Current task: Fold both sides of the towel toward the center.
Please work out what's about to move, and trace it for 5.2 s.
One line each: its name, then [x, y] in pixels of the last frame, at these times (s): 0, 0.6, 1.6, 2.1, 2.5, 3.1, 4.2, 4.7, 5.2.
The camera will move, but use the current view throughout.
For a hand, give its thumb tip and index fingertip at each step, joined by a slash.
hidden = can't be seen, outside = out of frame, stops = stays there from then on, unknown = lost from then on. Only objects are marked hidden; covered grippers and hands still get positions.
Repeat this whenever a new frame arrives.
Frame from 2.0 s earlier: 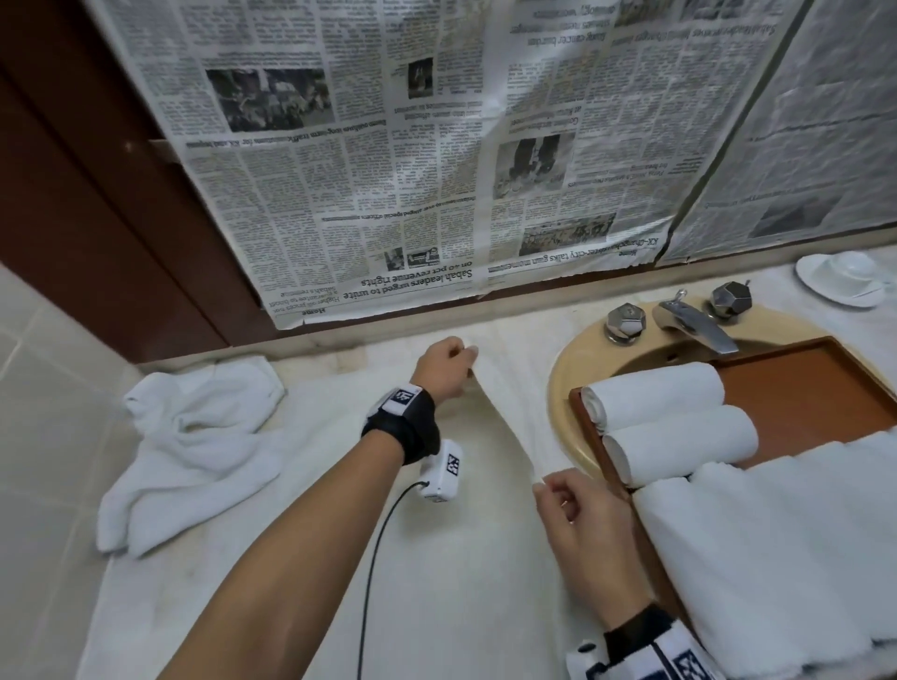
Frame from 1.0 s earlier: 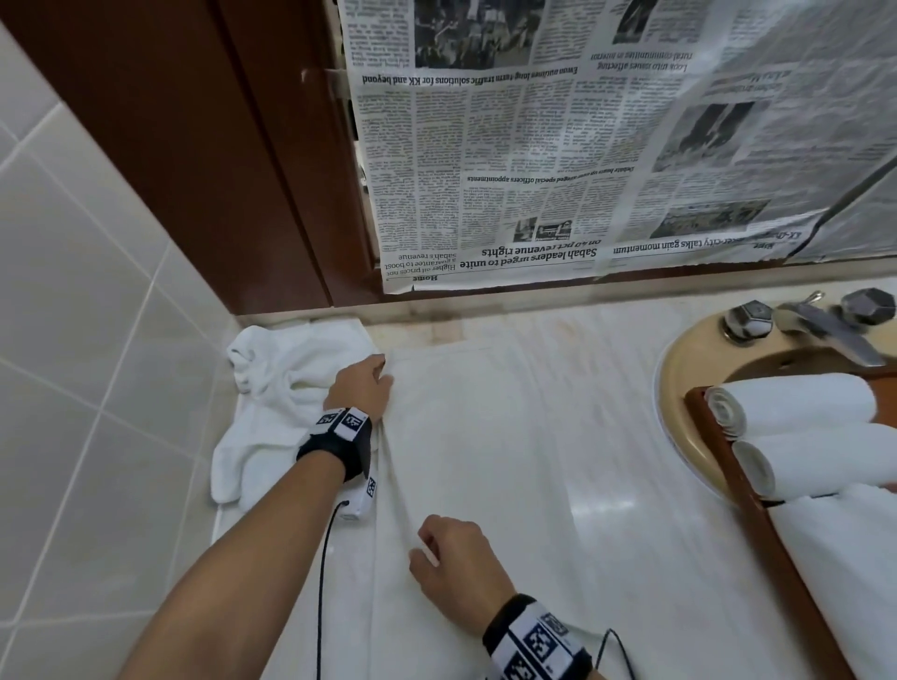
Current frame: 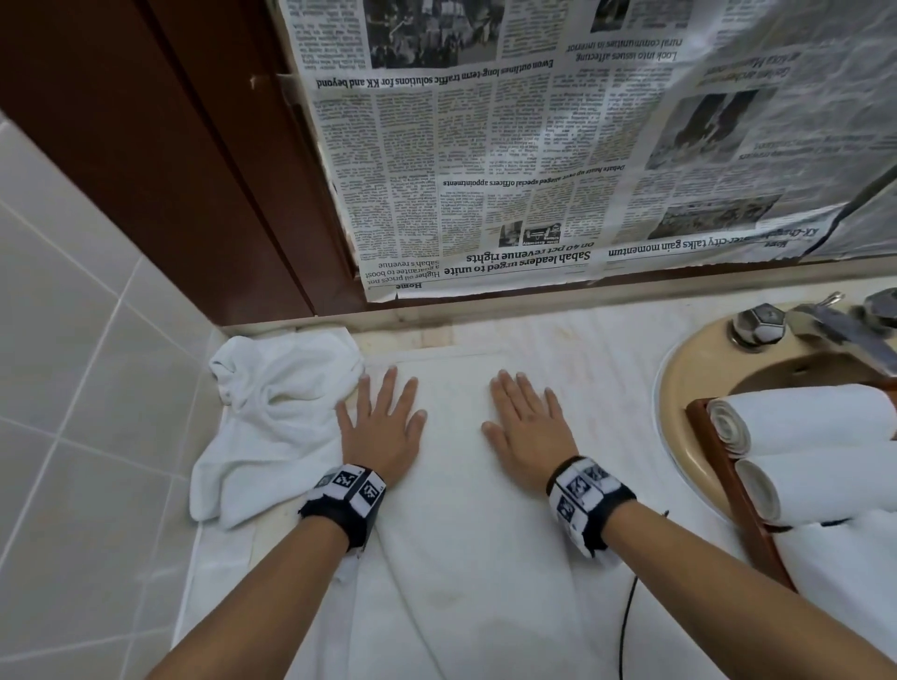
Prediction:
long white towel: [462, 526] [511, 498] [503, 546] [529, 564] [523, 581] [508, 571] [507, 528] [509, 528] [517, 554]
left hand: [419, 412]/[411, 378] [471, 386]/[456, 355] [436, 482]/[416, 447] [466, 531]/[447, 558] [433, 531]/[417, 546] [436, 547]/[430, 512] [469, 442]/[452, 403] [469, 452]/[450, 414] [471, 565]/[460, 512]
right hand: [489, 422]/[497, 380] [549, 415]/[552, 372] [553, 577]/[552, 548] [478, 674]/[481, 658] outside [525, 584]/[515, 532] [520, 444]/[525, 403] [527, 479]/[527, 432] [570, 600]/[554, 528]

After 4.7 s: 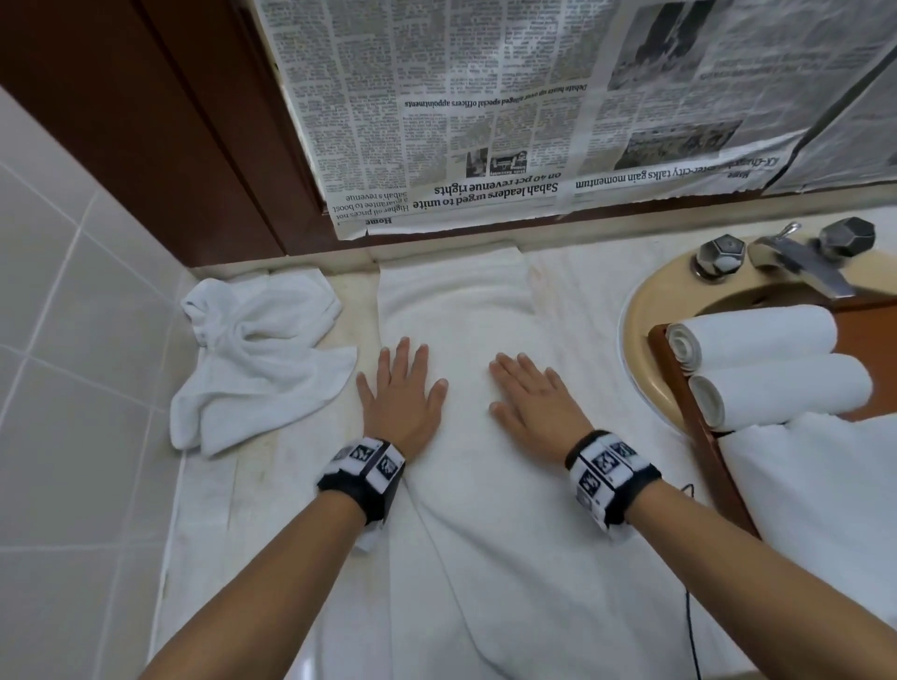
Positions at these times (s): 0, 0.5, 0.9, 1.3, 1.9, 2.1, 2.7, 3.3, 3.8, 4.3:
long white towel: [479, 449] [486, 467] [489, 461] [489, 454] [507, 474] [507, 482] [490, 532] [477, 525] [468, 498] [477, 484]
left hand: [440, 380]/[423, 347] [443, 479]/[433, 434] [447, 428]/[432, 387] [433, 422]/[414, 391] [461, 501]/[454, 507] [456, 503]/[448, 510] [401, 542]/[402, 547] [377, 556]/[377, 564] [369, 551]/[366, 556] [381, 533]/[371, 515]
right hand: [496, 402]/[497, 361] [531, 500]/[520, 445] [517, 444]/[518, 399] [528, 423]/[527, 388] [580, 577]/[588, 574] [591, 594]/[592, 592] outside outside [554, 524]/[557, 489] [574, 482]/[566, 456]

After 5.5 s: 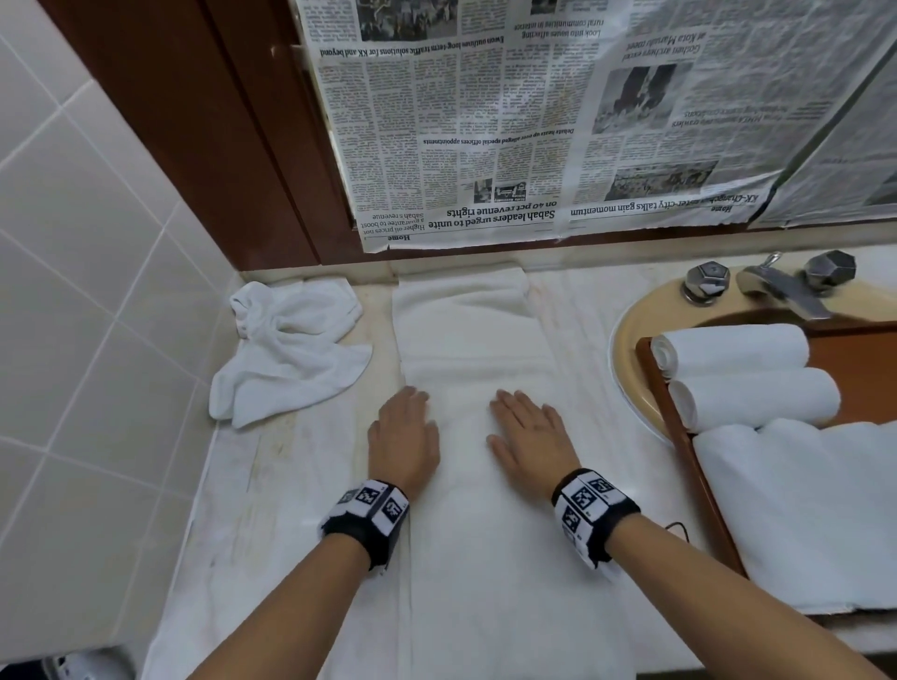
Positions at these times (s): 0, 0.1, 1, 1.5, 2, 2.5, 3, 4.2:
left hand: [432, 426]/[427, 399] [462, 437]/[463, 400] [428, 496]/[410, 497] [400, 524]/[399, 537] [410, 557]/[408, 560] [418, 554]/[406, 565] [398, 553]/[396, 562] [455, 400]/[449, 367]
right hand: [496, 436]/[495, 402] [483, 443]/[481, 403] [473, 505]/[478, 491] [401, 506]/[419, 494] [408, 504]/[419, 506] [405, 505]/[413, 510] [398, 503]/[402, 513] [503, 404]/[508, 367]

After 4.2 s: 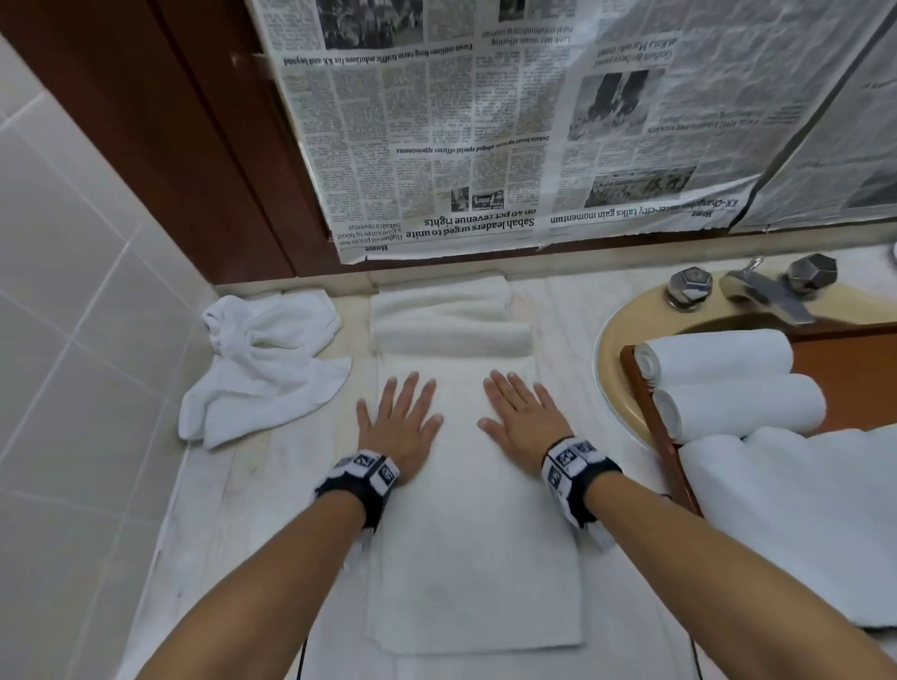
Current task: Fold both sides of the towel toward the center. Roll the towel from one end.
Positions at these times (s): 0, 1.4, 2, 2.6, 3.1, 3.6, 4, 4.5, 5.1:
left hand: [435, 415]/[429, 381] [361, 554]/[368, 567] [363, 551]/[365, 554] [367, 565]/[361, 549] [460, 560]/[459, 509] [453, 524]/[450, 473] [389, 492]/[370, 454] [381, 552]/[374, 502] [443, 673]/[441, 653]
right hand: [485, 418]/[490, 379] [523, 582]/[526, 540] [554, 552]/[564, 565] [557, 569]/[576, 562] [468, 564]/[472, 506] [488, 548]/[493, 491] [532, 498]/[544, 452] [542, 579]/[547, 525] [556, 643]/[547, 633]

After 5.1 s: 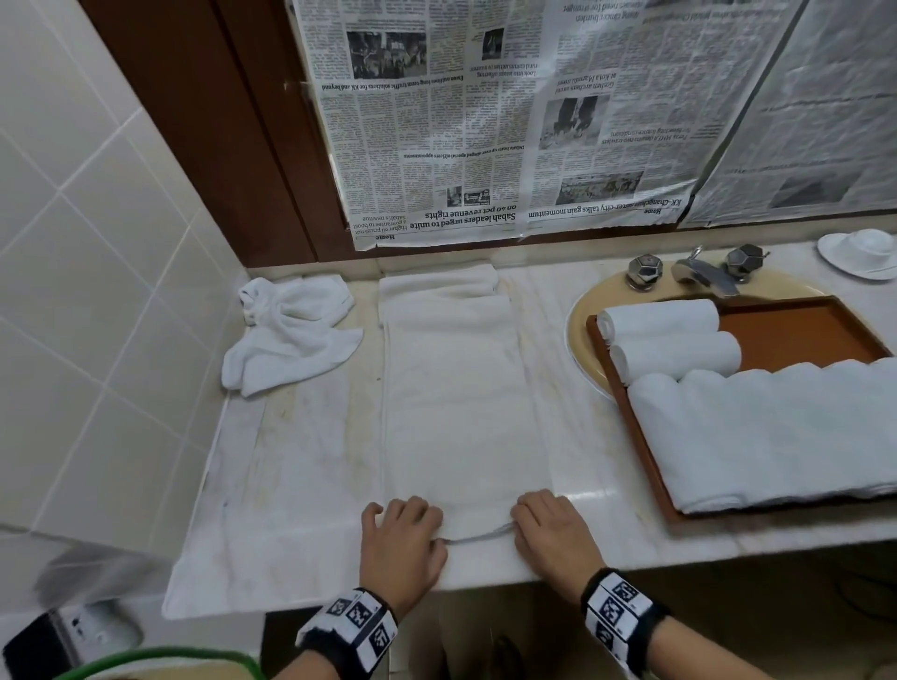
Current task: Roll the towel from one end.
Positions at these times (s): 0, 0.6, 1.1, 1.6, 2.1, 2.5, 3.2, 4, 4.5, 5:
left hand: [439, 552]/[438, 540] [425, 500]/[420, 505] [436, 520]/[433, 520] [432, 510]/[416, 519] [456, 550]/[453, 528] [439, 534]/[441, 526] [450, 550]/[433, 541] [417, 537]/[426, 516] [429, 495]/[422, 490] [444, 516]/[435, 503]
right hand: [528, 532]/[523, 528] [522, 485]/[527, 488] [529, 495]/[532, 500] [546, 496]/[537, 492] [547, 542]/[549, 530] [536, 510]/[532, 507] [545, 540]/[544, 526] [537, 539]/[534, 514] [526, 478]/[522, 469] [532, 534]/[529, 506]

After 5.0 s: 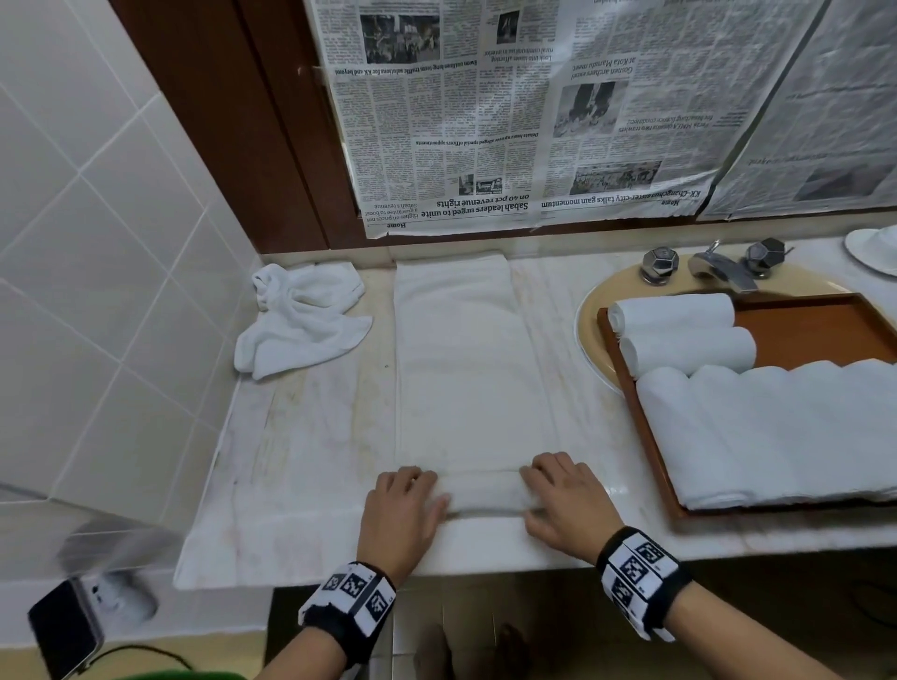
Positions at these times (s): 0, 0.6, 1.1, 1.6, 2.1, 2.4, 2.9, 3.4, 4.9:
long white towel: [467, 390] [468, 386] [469, 387] [469, 380] [475, 394] [480, 402] [478, 402] [479, 407] [472, 415]
left hand: [445, 501]/[437, 489] [426, 474]/[429, 459] [422, 500]/[435, 480] [458, 476]/[447, 451] [465, 497]/[457, 470] [461, 498]/[456, 452] [459, 496]/[435, 459] [444, 465]/[435, 463] [468, 480]/[459, 453]
right hand: [533, 523]/[530, 495] [527, 461]/[529, 463] [524, 498]/[516, 480] [525, 476]/[515, 461] [519, 474]/[512, 463] [526, 481]/[523, 476] [526, 467]/[520, 464] [525, 506]/[522, 479] [507, 488]/[511, 461]

